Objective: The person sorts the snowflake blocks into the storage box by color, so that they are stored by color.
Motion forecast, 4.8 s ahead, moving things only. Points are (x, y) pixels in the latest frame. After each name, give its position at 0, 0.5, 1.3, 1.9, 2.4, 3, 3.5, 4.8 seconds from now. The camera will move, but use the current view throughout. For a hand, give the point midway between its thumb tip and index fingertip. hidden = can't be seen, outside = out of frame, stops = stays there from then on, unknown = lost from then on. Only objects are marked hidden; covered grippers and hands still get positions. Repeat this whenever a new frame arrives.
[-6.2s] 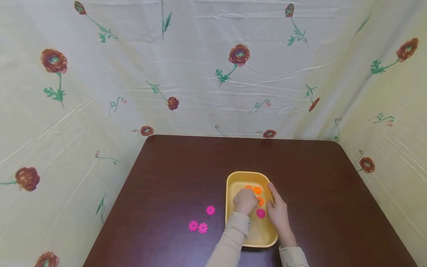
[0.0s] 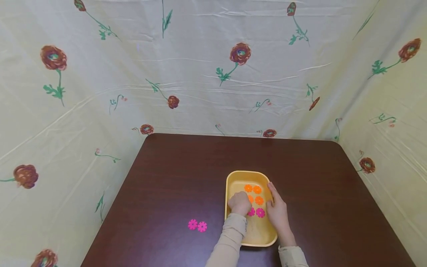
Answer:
pink snowflake block: (193, 224) (193, 224) (193, 224) hidden hidden (193, 224) (193, 220) (252, 212)
left hand: (240, 203) (240, 196) (223, 186) (203, 205) (192, 216) (187, 223) (187, 219) (241, 204)

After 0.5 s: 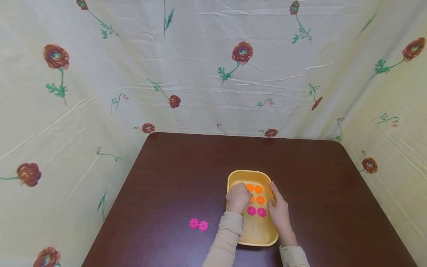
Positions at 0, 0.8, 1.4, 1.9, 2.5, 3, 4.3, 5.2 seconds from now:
pink snowflake block: (193, 223) (193, 223) hidden hidden (195, 223) (195, 219) (253, 212) (262, 223)
left hand: (242, 195) (225, 186) (204, 205) (194, 215) (189, 222) (189, 218) (243, 203) (253, 213)

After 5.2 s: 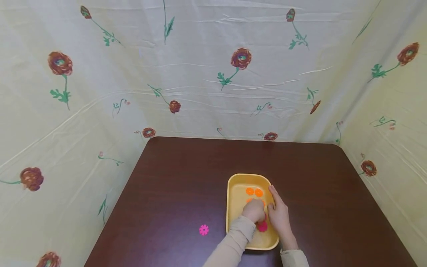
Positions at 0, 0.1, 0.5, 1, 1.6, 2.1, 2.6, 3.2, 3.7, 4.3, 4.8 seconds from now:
pink snowflake block: (204, 230) (204, 230) (204, 230) (204, 230) (204, 230) (204, 230) (204, 230) (205, 227) (204, 229) (207, 228) (206, 218)
left hand: (254, 217) (255, 216) (255, 214) (254, 212) (236, 190) (214, 192) (202, 211) (199, 225) (198, 230) (200, 228) (199, 215)

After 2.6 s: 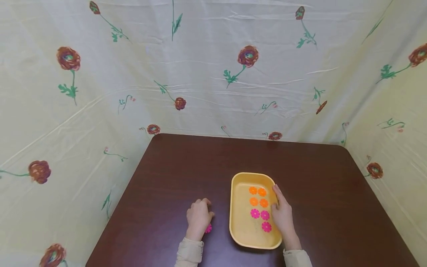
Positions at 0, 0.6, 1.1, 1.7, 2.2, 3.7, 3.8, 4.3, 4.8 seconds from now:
pink snowflake block: (208, 228) (208, 225) (208, 226) (211, 226) (210, 216) (258, 201) (260, 203) (261, 213) (256, 223)
left hand: (205, 209) (203, 222) (201, 227) (204, 225) (203, 213) (248, 197) (249, 198) (250, 207) (247, 214)

